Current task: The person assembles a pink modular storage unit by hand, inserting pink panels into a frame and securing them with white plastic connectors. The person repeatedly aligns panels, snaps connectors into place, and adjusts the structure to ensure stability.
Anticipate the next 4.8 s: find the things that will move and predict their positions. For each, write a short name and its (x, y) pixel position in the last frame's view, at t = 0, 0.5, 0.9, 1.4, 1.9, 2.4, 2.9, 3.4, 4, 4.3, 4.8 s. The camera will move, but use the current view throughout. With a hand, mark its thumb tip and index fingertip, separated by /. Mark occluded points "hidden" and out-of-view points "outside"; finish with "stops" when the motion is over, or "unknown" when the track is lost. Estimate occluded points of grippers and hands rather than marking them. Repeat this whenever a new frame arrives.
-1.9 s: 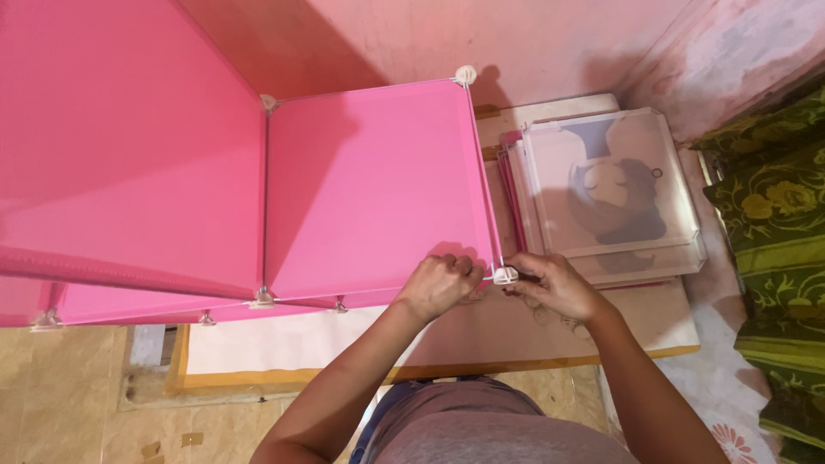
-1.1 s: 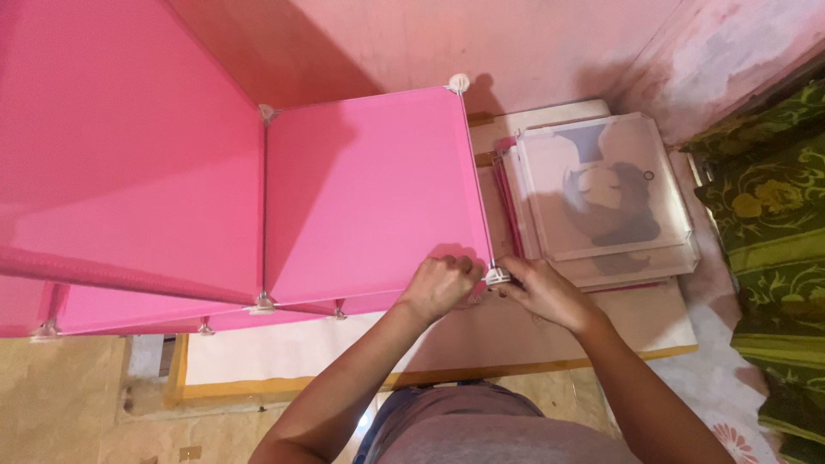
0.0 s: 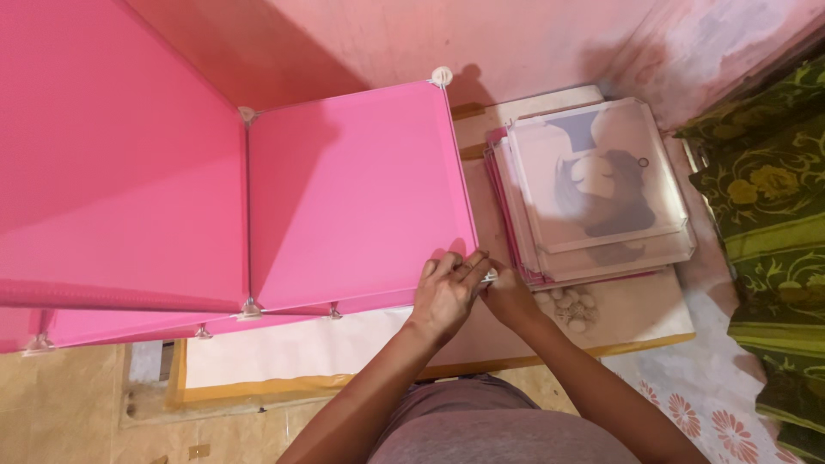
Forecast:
white plastic connector: (490, 276) (491, 273) (493, 273) (496, 274) (491, 275) (479, 285) (466, 296) stops
stack of translucent printed panels: (598, 188) (598, 188) (598, 188) (598, 188) (598, 188) (598, 188) (598, 188) (598, 188) (598, 188) (598, 175) (571, 184)
left hand: (478, 286)/(486, 261) (484, 280)/(487, 260) (473, 285)/(488, 259) (474, 285)/(491, 263) (474, 282)/(489, 263) (517, 273)/(521, 265) (523, 293)/(525, 278) (504, 261)/(500, 259) (499, 251)/(503, 256) (507, 266)/(505, 252) (537, 246)/(529, 202)
right hand: (475, 282)/(478, 267) (479, 280)/(480, 267) (478, 289)/(478, 268) (478, 285)/(478, 271) (476, 284)/(480, 266) (561, 294)/(565, 292) (537, 289)/(519, 261) (529, 283)/(521, 265) (543, 279)/(537, 261) (551, 270)/(550, 254) (529, 305)/(551, 265)

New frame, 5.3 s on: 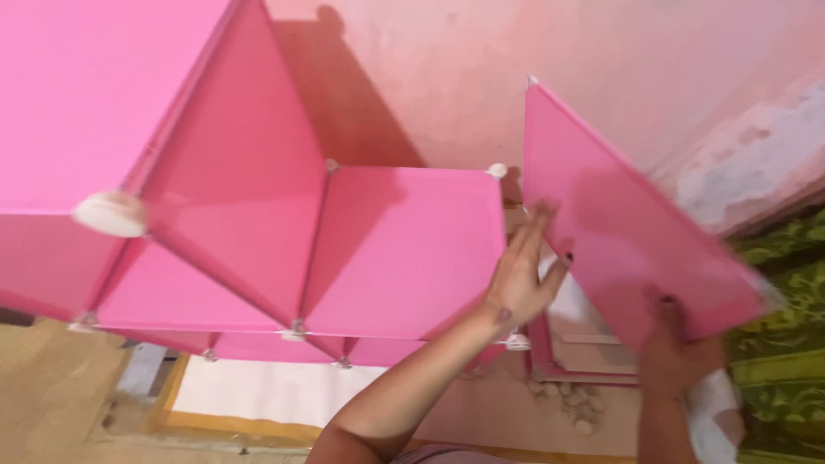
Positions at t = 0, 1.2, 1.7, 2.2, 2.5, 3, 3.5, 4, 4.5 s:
pink square panel: (619, 232) (459, 54) (444, 31) (425, 32) (421, 39) (416, 41) (417, 40) (417, 44) (403, 38)
left hand: (566, 260)/(552, 200) (331, 44)/(275, 10) outside outside outside outside outside outside outside
right hand: (668, 297)/(685, 288) (547, 117)/(555, 111) (510, 91)/(517, 83) (493, 88)/(502, 81) (489, 91)/(498, 82) (488, 93)/(497, 85) (487, 90)/(495, 81) (486, 93)/(495, 78) (473, 39)/outside

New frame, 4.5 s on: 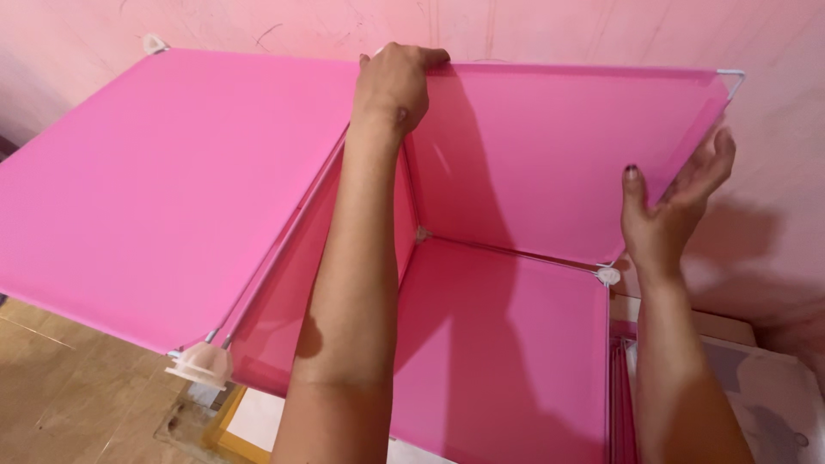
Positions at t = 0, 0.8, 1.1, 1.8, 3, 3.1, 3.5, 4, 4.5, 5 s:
left hand: (399, 79)/(446, 56) (369, 76)/(383, 53) (373, 44)/(378, 41) (368, 64)/(379, 49) (369, 64)/(375, 51) (369, 62)/(378, 51) (376, 65)/(384, 52) (446, 43)/(450, 3) (672, 87)/(650, 83) (683, 89)/(671, 89)
right hand: (628, 174)/(710, 142) (540, 76)/(509, 62) (546, 77)/(518, 68) (544, 74)/(509, 66) (547, 82)/(508, 70) (544, 79)/(504, 72) (535, 82)/(496, 68) (665, 115)/(697, 64) (616, 275)/(613, 264) (605, 280)/(596, 271)

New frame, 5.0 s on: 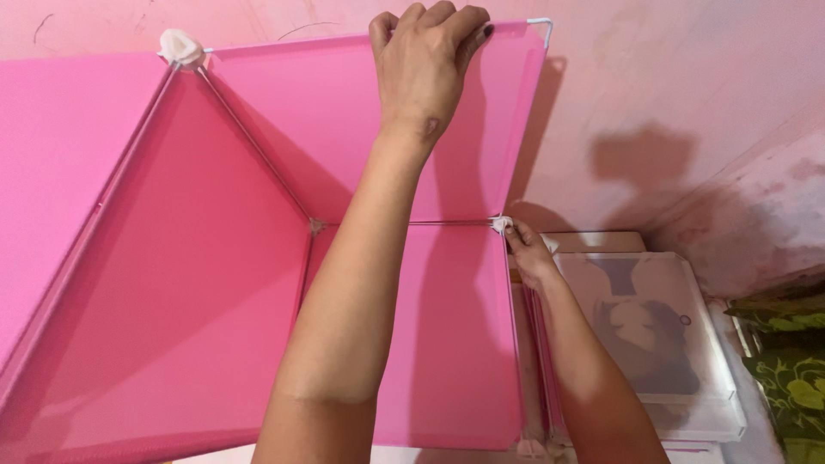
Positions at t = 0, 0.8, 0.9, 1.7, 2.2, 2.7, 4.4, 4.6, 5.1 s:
pink square panel: (387, 135) (392, 134) (389, 135) (410, 132) (407, 130) (404, 134) (407, 135) (389, 134) (389, 129)
left hand: (486, 23)/(479, 26) (498, 40)/(494, 35) (498, 40)/(494, 36) (323, 12)/(323, 15) (154, 48)/(160, 26) (163, 45)/(172, 40) (210, 26)/outside (300, 41)/(290, 9) (319, 45)/(315, 37)
right hand: (507, 228)/(499, 220) (507, 227)/(499, 219) (508, 227)/(502, 219) (482, 190)/(491, 174) (492, 132)/(529, 108) (283, 52)/(273, 39) unknown

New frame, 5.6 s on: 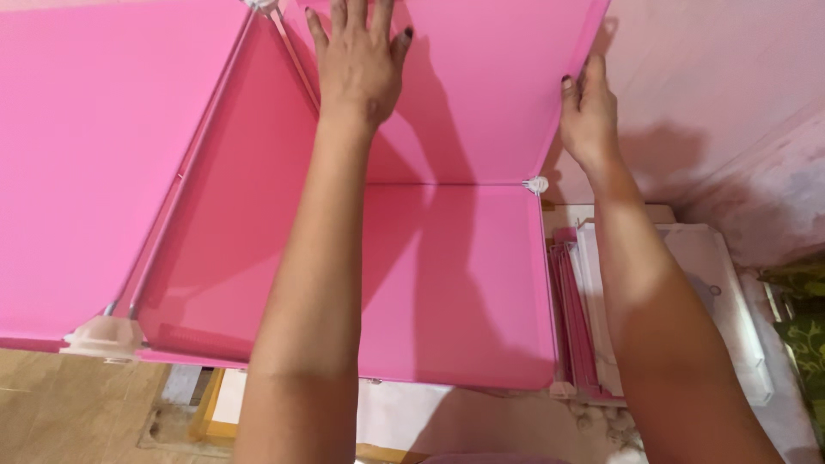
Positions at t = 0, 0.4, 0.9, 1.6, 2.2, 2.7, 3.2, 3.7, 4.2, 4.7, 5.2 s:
pink square panel: (438, 84) (454, 117) stops
pink square panel: hidden hidden hidden (568, 302) (567, 295) (615, 312) (642, 328) (783, 301) (703, 249) (692, 255) (666, 244)
stack of translucent printed panels: (677, 309) (677, 309) (677, 309) (677, 309) (692, 284) (721, 291) (717, 425) stops
left hand: (406, 33)/outside (497, 262)/(500, 238) (552, 362)/(561, 342) (586, 354)/(578, 350) (581, 344)/(583, 350) (612, 344)/(610, 350) (680, 339)/(676, 343) (775, 461)/(792, 327) (623, 398)/(667, 373) (628, 418)/(625, 360) (616, 405)/(593, 319)
right hand: (567, 79)/(579, 48) (572, 211)/(579, 188) (636, 349)/(634, 342) (600, 367)/(601, 347) (597, 366)/(593, 338) (633, 346)/(640, 325) (662, 396)/(658, 334) (777, 387)/(779, 370) outside (747, 158)/(747, 78) (720, 146)/(721, 65)

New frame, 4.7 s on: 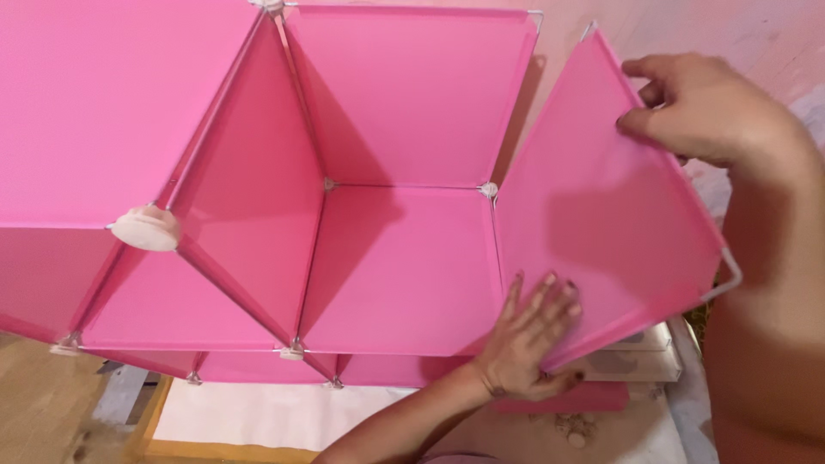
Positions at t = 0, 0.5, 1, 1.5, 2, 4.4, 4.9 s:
pink square panel: (599, 206) (582, 202) (576, 201) (575, 198) (567, 202) (576, 209) (578, 218)
left hand: (561, 355)/(555, 297) (553, 354)/(530, 274) (540, 344)/(545, 284) (486, 176)/(477, 145) (513, 49)/(518, 10) (521, 284)/(524, 271) (564, 336)/(537, 326)
right hand: (630, 128)/(628, 75) (611, 119)/(610, 64) (598, 119)/(596, 64) (600, 111)/(598, 59) (585, 118)/(586, 69) (613, 104)/(596, 135) (626, 101)/(601, 133)

